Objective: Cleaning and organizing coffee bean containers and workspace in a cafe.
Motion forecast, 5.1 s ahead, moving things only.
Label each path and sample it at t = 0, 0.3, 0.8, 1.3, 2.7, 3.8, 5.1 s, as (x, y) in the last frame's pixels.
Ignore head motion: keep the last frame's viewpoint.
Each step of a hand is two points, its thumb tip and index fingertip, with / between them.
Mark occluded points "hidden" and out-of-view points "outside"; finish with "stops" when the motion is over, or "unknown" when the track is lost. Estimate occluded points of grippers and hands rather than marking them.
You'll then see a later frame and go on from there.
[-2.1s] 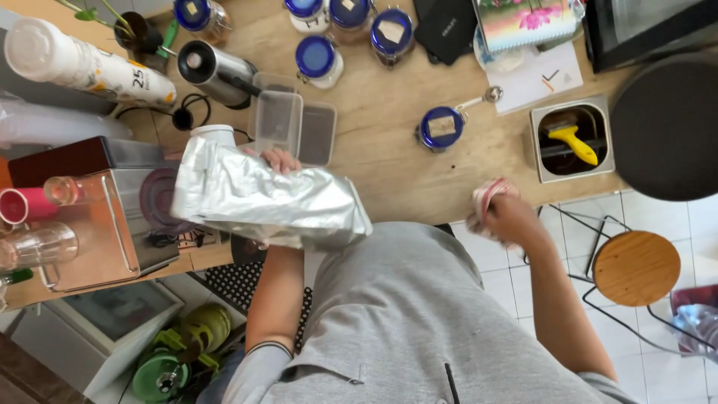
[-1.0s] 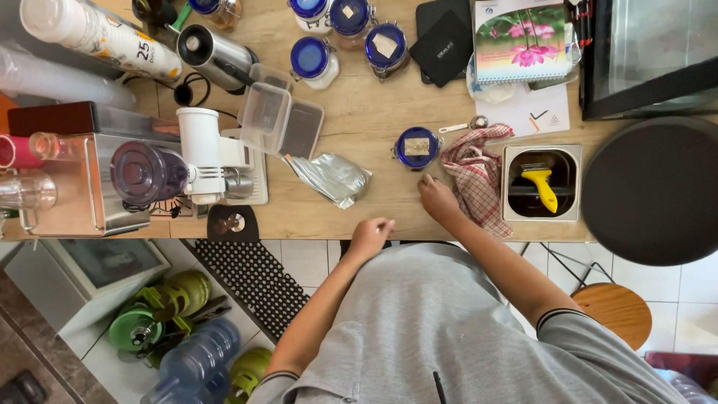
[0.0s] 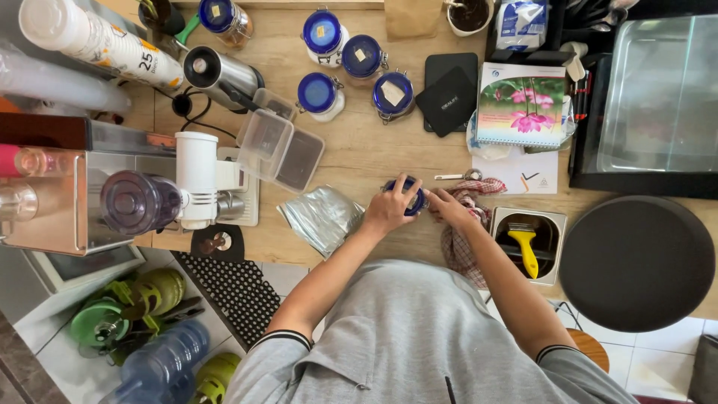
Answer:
glass jar of coffee beans: (406, 199) (407, 197) (409, 197) (408, 204) (396, 185) (406, 186) (399, 202)
blue jar lid with label: (405, 195) (404, 196) (404, 201) (354, 231) (371, 254) stops
metal measuring spoon: (461, 176) (461, 176) (461, 176) (461, 176) hidden (416, 178) (408, 206)
left hand: (416, 213)/(421, 180) (417, 210)/(422, 180) (413, 214)/(423, 179) (365, 211)/(358, 192) (403, 203)/(391, 197) (416, 205)/(396, 166) (403, 221)/(387, 180)
right hand: (422, 190)/(426, 197) (426, 188)/(428, 193) (427, 203)/(434, 196) (451, 205)/(444, 201) (441, 198)/(441, 194) (412, 192)/(409, 189) (405, 211)/(403, 211)

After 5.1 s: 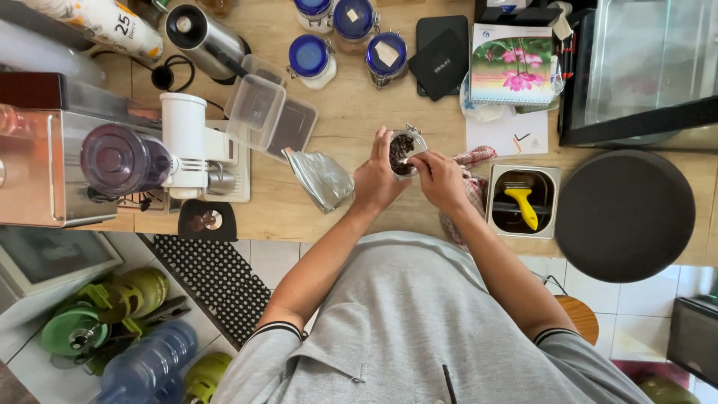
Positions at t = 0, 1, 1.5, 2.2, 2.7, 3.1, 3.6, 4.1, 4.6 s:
metal measuring spoon: (413, 158) (398, 160) (408, 155) (416, 149) (409, 155) (408, 150) (406, 151) (414, 165) (407, 154)
left hand: (408, 175)/(391, 131) (407, 176)/(391, 132) (406, 172)/(391, 131) (408, 174)/(389, 134) (408, 177)/(388, 140) (409, 186)/(376, 141) (385, 214)/(369, 177) stops
right hand: (411, 161)/(410, 161) (404, 167)/(399, 165) (410, 161)/(408, 160) (428, 154)/(421, 151) (414, 168)/(411, 166) (412, 161)/(411, 157) (413, 164)/(410, 162) (421, 160)/(417, 160) (416, 167)/(412, 162)

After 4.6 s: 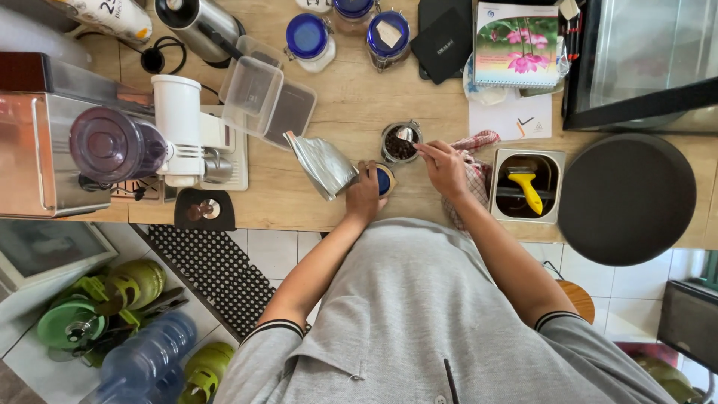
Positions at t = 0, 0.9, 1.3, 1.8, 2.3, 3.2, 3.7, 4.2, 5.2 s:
glass jar of coffee beans: (401, 143) (401, 143) (401, 143) (401, 143) (401, 143) (401, 143) (401, 143) (405, 162) (389, 174)
blue jar lid with label: (380, 180) (392, 196) (390, 198) (385, 203) (377, 203) (408, 174) (417, 172) (418, 181) (390, 169)
metal measuring spoon: (409, 138) (412, 159) (414, 148) (418, 158) (418, 151) (447, 160) (451, 152) stops
left hand: (385, 200)/(371, 161) (404, 204)/(378, 168) (403, 202)/(381, 172) (398, 207)/(377, 172) (391, 212)/(375, 178) (419, 180)/(398, 136) (413, 178)/(400, 157) (416, 194)/(398, 155) (406, 186)/(415, 166)
right hand: (419, 152)/(414, 146) (419, 168)/(417, 165) (417, 159)/(416, 155) (425, 156)/(419, 155) (429, 165)/(423, 159) (443, 182)/(440, 172) (447, 165)/(445, 150) (415, 151)/(415, 141) (408, 175)/(419, 168)

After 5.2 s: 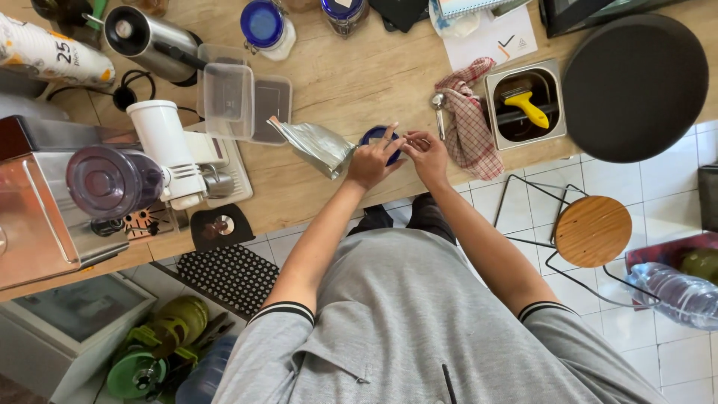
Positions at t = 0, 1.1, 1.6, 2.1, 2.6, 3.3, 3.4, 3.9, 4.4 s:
red checkered cloth: (469, 123) (469, 123) (471, 114) (438, 179) (407, 176) (298, 201) (277, 174) (403, 174) (402, 176)
glass jar of coffee beans: (381, 150) (375, 147) (388, 116) stops
blue jar lid with label: (380, 145) (374, 142) (387, 113) stops
left hand: (402, 158)/(405, 135) (399, 154)/(396, 131) (424, 147)/(417, 135) (423, 209)/(415, 195) (404, 237)/(403, 222) (347, 274)/(349, 261) (329, 281)/(329, 256) (286, 228)/(281, 224) (290, 210)/(280, 200)
right hand: (401, 147)/(410, 136) (397, 138)/(408, 152) (463, 153)/(466, 133) (450, 205)/(436, 192) (429, 193)/(413, 178) (316, 201)/(295, 192) (296, 184)/(276, 176) (394, 189)/(390, 166) (395, 185)/(384, 164)

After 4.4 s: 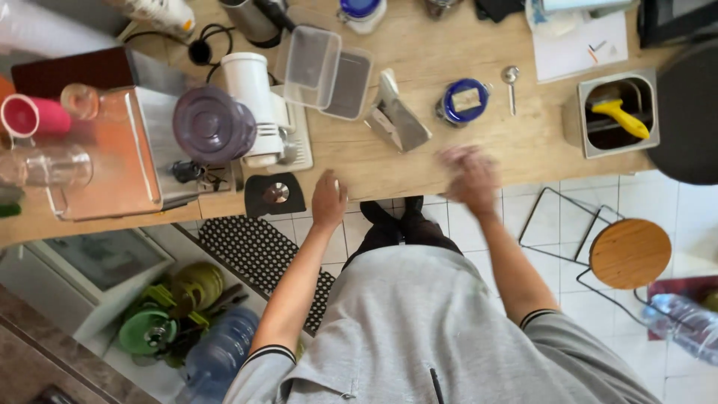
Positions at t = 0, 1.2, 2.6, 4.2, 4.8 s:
red checkered cloth: (462, 168) (531, 141) (488, 163) (508, 148) (558, 165)
left hand: (346, 185)/(338, 174) (404, 175)/(394, 187) (388, 188)/(388, 193) (373, 174)/(374, 181) (557, 144)/(533, 148)
right hand: (450, 178)/(444, 155) (508, 153)/(519, 131) (464, 166)/(483, 147) (481, 160)/(491, 142) (539, 173)/(548, 153)

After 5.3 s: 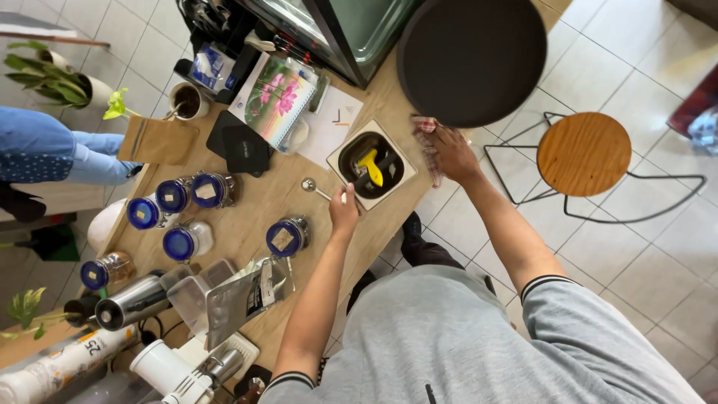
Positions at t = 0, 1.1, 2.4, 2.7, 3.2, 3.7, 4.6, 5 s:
red checkered cloth: (431, 146) (420, 125) (472, 162) (525, 132) (583, 49) (495, 53) (505, 78) (511, 91)
round black tray: (471, 56) (471, 56) (532, 57) (531, 53) (520, 63) (463, 120) (402, 188) (433, 178)
steel knock box with yellow brush: (371, 166) (357, 173) (361, 206) stops
left hand: (354, 185)/(353, 193) (340, 197)/(343, 207) (472, 111)/(453, 119) (465, 99)/(459, 102) (449, 117)/(444, 119) (408, 190)/(396, 179) (356, 254)/(353, 243) (381, 247)/(377, 233)
right hand: (438, 151)/(424, 131) (407, 128)/(395, 116) (478, 170)/(467, 156) (524, 150)/(511, 137) (568, 80)/(569, 55) (493, 54)/(482, 50) (390, 150)/(374, 141) (429, 164)/(413, 158)

